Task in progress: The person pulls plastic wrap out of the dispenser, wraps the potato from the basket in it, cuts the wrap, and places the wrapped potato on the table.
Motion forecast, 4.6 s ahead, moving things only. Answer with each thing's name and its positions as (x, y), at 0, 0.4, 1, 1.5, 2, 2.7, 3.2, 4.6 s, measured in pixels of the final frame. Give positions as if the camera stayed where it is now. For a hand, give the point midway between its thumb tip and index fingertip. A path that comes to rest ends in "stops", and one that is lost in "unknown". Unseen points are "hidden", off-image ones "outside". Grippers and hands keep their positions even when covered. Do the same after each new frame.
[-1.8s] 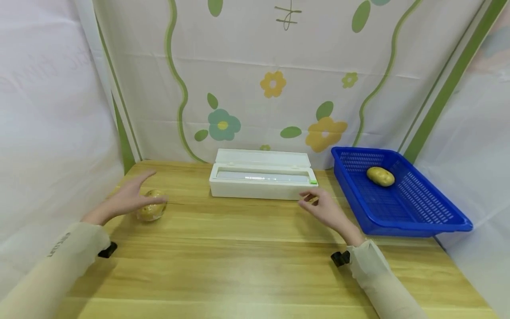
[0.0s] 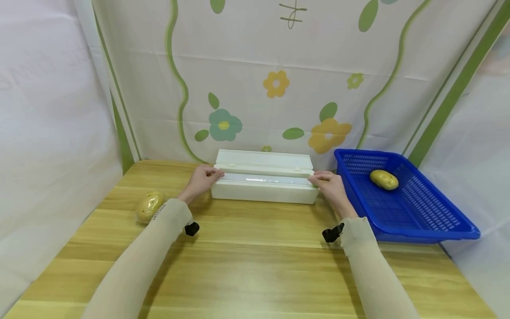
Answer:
clear plastic wrap sheet: (265, 180) (265, 180) (263, 180) (263, 178) (265, 176) (264, 176) (265, 176) (265, 166)
left hand: (222, 174) (222, 174) (220, 171) (220, 166) (222, 167) (221, 164) (220, 164) (213, 149)
right hand: (311, 180) (308, 184) (306, 178) (307, 175) (309, 171) (308, 174) (309, 174) (318, 153)

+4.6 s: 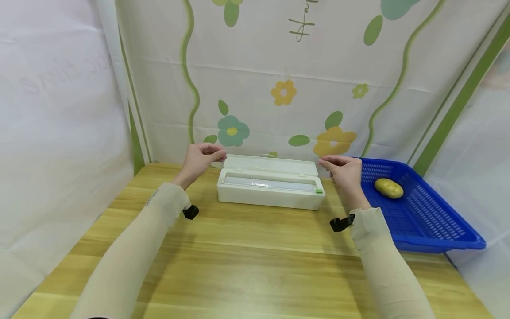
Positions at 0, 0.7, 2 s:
clear plastic wrap sheet: (272, 170) (272, 161) (271, 151)
left hand: (223, 152) (217, 130) (209, 109)
right hand: (323, 159) (330, 141) (339, 119)

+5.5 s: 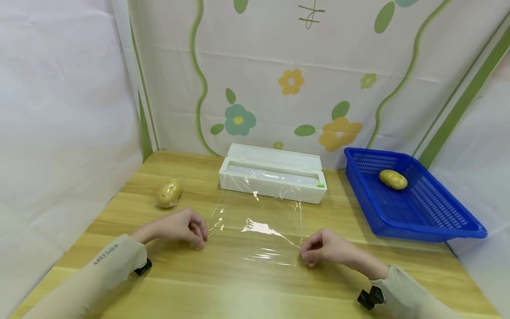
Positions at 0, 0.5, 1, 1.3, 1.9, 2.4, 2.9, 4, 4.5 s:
yellow potato: (393, 179) (393, 179) (393, 179) (393, 179) (393, 179) (393, 179) (393, 179) (386, 178) (376, 178)
right hand: (303, 260) (302, 257) (302, 260) (303, 257) (335, 226) (395, 160) (400, 159) (395, 178) (382, 179)

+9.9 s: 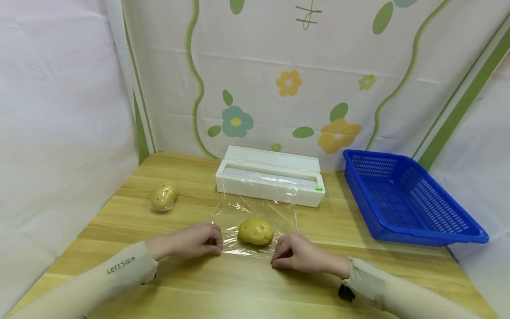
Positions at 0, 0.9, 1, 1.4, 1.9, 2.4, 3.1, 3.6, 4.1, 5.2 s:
yellow potato: (256, 231) (256, 231) (256, 231) (256, 231) (257, 228) (255, 223) (255, 217) (257, 212) (256, 215) (258, 209)
clear plastic wrap sheet: (256, 220) (258, 212) (258, 212) (259, 211) (259, 212) (258, 208) (258, 207) stops
left hand: (218, 256) (228, 229) (229, 227) (236, 218) (258, 229) (256, 216) (254, 208) (253, 214) (254, 217) (260, 210)
right hand: (272, 268) (278, 235) (279, 232) (276, 226) (274, 225) (274, 217) (260, 221) (260, 217) (259, 216) (264, 215)

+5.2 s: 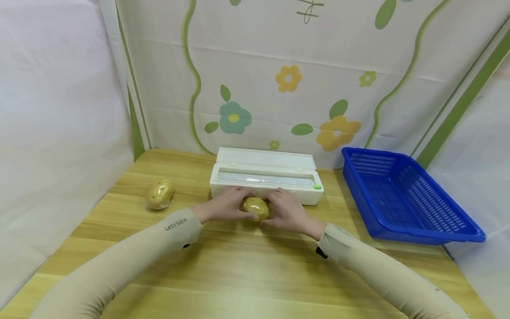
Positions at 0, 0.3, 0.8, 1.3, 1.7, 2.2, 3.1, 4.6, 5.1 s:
yellow potato: (256, 208) (257, 208) (258, 207) (259, 205) (260, 207) (261, 204) (262, 198) (261, 201) (261, 203)
right hand: (262, 214) (262, 213) (263, 209) (264, 206) (264, 206) (265, 206) (271, 202) (268, 205) (267, 208)

